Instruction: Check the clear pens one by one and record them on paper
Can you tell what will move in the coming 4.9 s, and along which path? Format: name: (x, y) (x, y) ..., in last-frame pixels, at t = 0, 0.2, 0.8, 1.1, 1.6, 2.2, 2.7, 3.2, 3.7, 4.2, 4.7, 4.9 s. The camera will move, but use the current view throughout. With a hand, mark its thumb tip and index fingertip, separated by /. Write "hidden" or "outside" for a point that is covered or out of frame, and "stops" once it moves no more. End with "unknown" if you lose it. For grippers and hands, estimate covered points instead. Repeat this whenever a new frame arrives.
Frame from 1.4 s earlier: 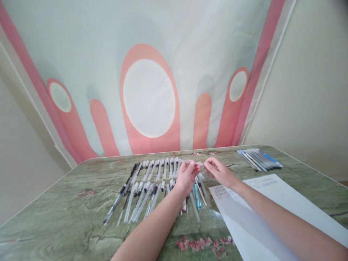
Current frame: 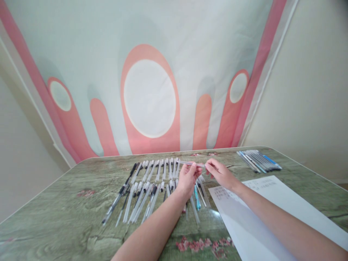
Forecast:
clear pen with black end: (192, 164) (192, 164) (192, 163) (192, 163) (216, 174) (235, 161) (257, 179) stops
left hand: (197, 164)/(195, 165) (198, 164)/(195, 164) (196, 163)/(194, 163) (197, 163)/(195, 163) (217, 171)/(220, 177) (258, 234)/(248, 209) (259, 235)/(248, 209) unknown
right hand: (206, 165)/(207, 170) (208, 163)/(209, 175) (208, 164)/(208, 173) (208, 164)/(208, 173) (210, 170)/(202, 168) (225, 163)/(222, 162) (243, 182)/(246, 186) (243, 185)/(245, 189) stops

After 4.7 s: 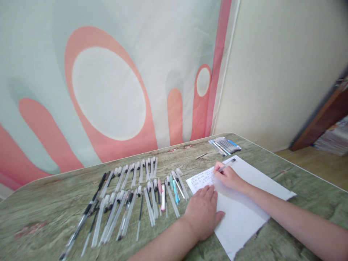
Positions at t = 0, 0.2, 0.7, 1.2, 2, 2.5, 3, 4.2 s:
clear pen with black end: (225, 166) (224, 166) (224, 164) (189, 169) (188, 170) (190, 177) hidden (190, 171)
white paper sheet with writing: (239, 202) (239, 202) (239, 202) (243, 187) (244, 186) (238, 188) (230, 191) (230, 191)
right hand: (214, 172)/(216, 174) (215, 172)/(217, 174) (213, 167)/(214, 170) (182, 170)/(180, 167) (181, 169)/(180, 166) (183, 175)/(179, 174) unknown

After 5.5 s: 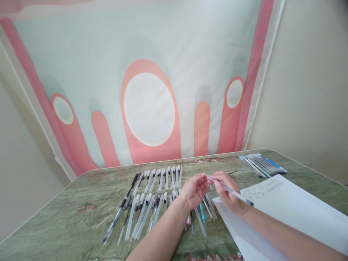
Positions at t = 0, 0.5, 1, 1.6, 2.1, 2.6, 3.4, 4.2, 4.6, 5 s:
clear pen with black end: (229, 190) (230, 191) (232, 189) (232, 184) (232, 184) (231, 183) (230, 182) (216, 188) (217, 185) (222, 189)
left hand: (204, 175)/(205, 176) (205, 175)/(204, 176) (206, 177)/(205, 178) (207, 175)/(208, 180) (209, 175)/(208, 180) (208, 175)/(209, 181) (208, 177)/(207, 176) (199, 175)/(195, 173) (201, 175)/(198, 173) (199, 172)/(200, 174)
right hand: (217, 183)/(211, 180) (216, 184)/(211, 179) (217, 182)/(212, 180) (218, 179)/(213, 180) (218, 179)/(213, 180) (218, 178)/(213, 179) (218, 176)/(214, 176) (209, 185)/(207, 180) (211, 181)/(208, 176) (214, 183)/(206, 175)

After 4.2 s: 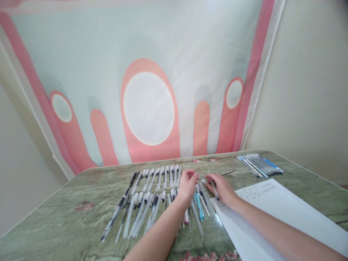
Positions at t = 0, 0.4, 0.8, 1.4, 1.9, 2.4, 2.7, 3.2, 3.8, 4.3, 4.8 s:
clear pen with black end: (214, 187) (216, 184) (221, 188) (217, 191) (218, 191) (202, 178) (202, 176) (202, 177) (202, 177) (201, 176) (199, 175)
left hand: (197, 174)/(194, 172) (199, 175)/(196, 173) (197, 171)/(198, 174) (199, 172)/(198, 171) (203, 173)/(201, 171) (195, 169)/(188, 163) (203, 172)/(190, 162) (204, 173)/(192, 163) (203, 172)/(192, 163) (203, 173)/(193, 163) (198, 169)/(187, 160)
right hand: (207, 184)/(206, 179) (210, 180)/(206, 176) (212, 182)/(204, 174) (210, 186)/(207, 183) (209, 185)/(207, 183) (209, 188)/(204, 183) (210, 188)/(203, 183) (212, 188)/(203, 184) (212, 189)/(204, 185) (211, 189)/(203, 184) (206, 187)/(199, 181)

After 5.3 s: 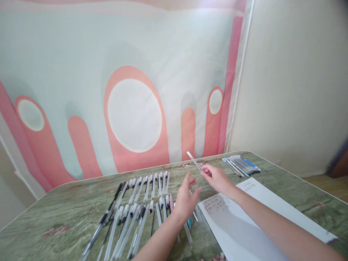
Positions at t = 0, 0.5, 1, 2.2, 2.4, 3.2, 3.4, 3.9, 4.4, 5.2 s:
clear pen with black end: (197, 164) (226, 165) (226, 169) stops
clear pen barrel: hidden hidden hidden (197, 204) (197, 202) (200, 193) (197, 186) (180, 179) (177, 180) (171, 178)
thin ink refill: hidden hidden hidden hidden hidden hidden hidden hidden (202, 186) (195, 185)
left hand: (200, 190)/(191, 174) (218, 225)/(213, 222) (216, 223)/(212, 221) (185, 189)/(187, 189) (185, 189)/(187, 189) (188, 190)/(190, 189) (191, 187)/(192, 187) (178, 175)/(179, 176) (174, 175)/(176, 177) (167, 176)/(168, 177)
right hand: (203, 173)/(201, 172) (230, 171)/(232, 172) (231, 170)/(234, 170) (195, 200)/(195, 197) (196, 199)/(196, 195) (202, 193)/(201, 187) (198, 189)/(198, 184) (196, 186)/(197, 181) (202, 190)/(202, 183) (197, 188)/(191, 184)

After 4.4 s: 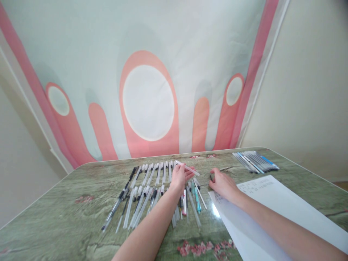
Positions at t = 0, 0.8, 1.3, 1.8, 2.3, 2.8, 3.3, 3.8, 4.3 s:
thin ink refill: (212, 176) (205, 175) (204, 175) (211, 172) (204, 161) hidden hidden hidden hidden
left hand: (184, 164)/(186, 165) (177, 163)/(179, 165) (184, 164)/(185, 166) (189, 167)/(189, 168) (185, 166)/(186, 165) (188, 166)/(189, 165) (185, 166)/(186, 165) stops
right hand: (212, 180)/(212, 174) (208, 177)/(201, 173) (208, 177)/(201, 174) (215, 178)/(212, 171) (213, 179)/(216, 163) (209, 182)/(207, 165) (202, 184)/(197, 182) (200, 189)/(200, 189) (203, 186)/(202, 187)

